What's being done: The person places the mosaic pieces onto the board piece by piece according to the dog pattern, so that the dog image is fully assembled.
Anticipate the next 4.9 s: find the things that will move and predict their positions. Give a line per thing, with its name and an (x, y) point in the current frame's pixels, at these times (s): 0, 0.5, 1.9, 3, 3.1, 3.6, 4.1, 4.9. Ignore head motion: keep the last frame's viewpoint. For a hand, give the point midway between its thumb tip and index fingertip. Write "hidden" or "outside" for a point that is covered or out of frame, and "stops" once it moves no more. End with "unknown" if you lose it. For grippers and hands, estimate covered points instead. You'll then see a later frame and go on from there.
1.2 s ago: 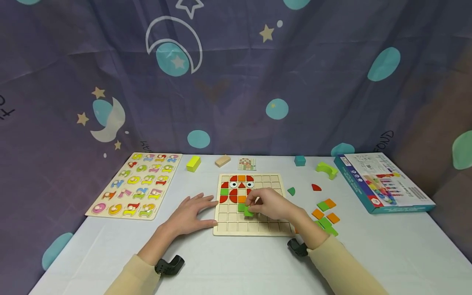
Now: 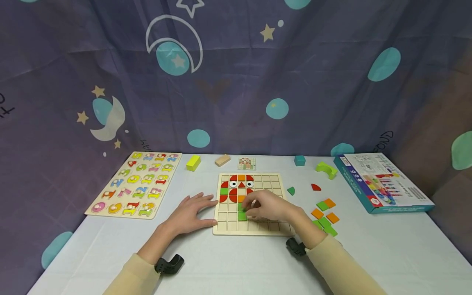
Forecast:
light green square tile: (318, 224) (318, 224) (315, 225) (292, 213) (288, 212) (262, 214) (244, 221) (242, 226)
right hand: (251, 213) (277, 207) (318, 228) (298, 211) (293, 210) (266, 213) (249, 219) (249, 225)

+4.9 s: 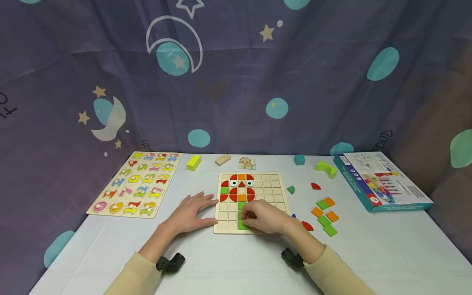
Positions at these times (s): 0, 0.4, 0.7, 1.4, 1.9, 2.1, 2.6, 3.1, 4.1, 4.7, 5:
orange square tile: (317, 212) (317, 212) (317, 212) (317, 212) (317, 212) (317, 212) (317, 213) (316, 213) (265, 203) (253, 205) (252, 206)
right hand: (249, 224) (253, 217) (268, 203) (307, 188) (321, 203) (322, 208) (321, 214) (321, 215) (271, 202) (259, 203) (259, 206)

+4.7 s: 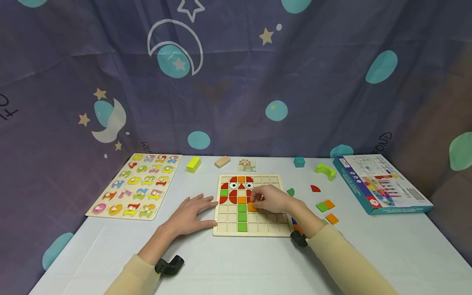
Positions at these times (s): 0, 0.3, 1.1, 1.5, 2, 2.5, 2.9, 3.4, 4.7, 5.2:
orange square tile: (298, 229) (298, 229) (298, 229) (298, 229) (298, 228) (299, 223) (300, 220) (277, 213) (251, 217) (252, 217)
right hand: (259, 205) (259, 208) (287, 216) (299, 227) (302, 231) (303, 227) (304, 218) (283, 212) (256, 216) (266, 209)

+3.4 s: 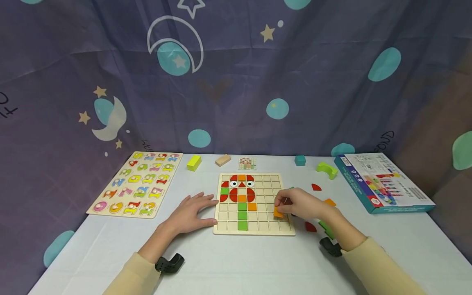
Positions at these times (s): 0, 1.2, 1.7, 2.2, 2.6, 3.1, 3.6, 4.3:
orange square tile: (278, 212) (252, 216) stops
right hand: (284, 211) (257, 215) (267, 208) (293, 205) (318, 208) (336, 217) (338, 221) (340, 218)

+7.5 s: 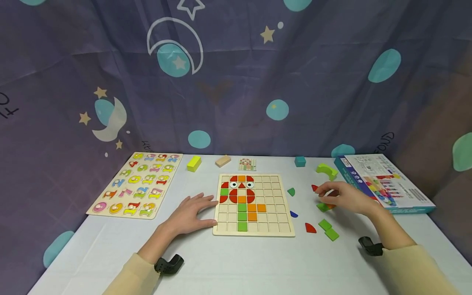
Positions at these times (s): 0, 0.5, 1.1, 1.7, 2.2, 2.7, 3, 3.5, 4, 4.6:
orange square tile: (330, 206) (329, 204) (332, 206) (330, 201) (295, 202) (267, 210) (262, 215) stops
right hand: (324, 198) (333, 204) (337, 209) (336, 201) (301, 201) (274, 209) (268, 213) (268, 215) (284, 208) (312, 213)

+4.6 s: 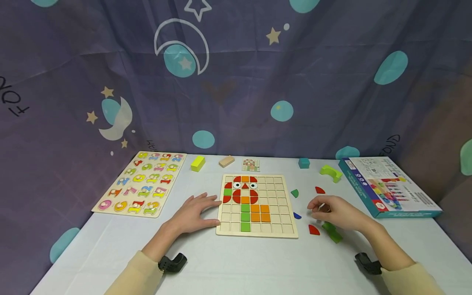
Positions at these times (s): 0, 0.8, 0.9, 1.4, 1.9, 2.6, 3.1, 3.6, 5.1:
dark green quarter-circle tile: (295, 193) (295, 193) (295, 193) (295, 193) (295, 193) (295, 193) (295, 192) (295, 192) (273, 209)
right hand: (316, 215) (325, 228) (323, 229) (324, 229) (317, 215) (305, 196) (302, 194) (301, 194) (278, 209)

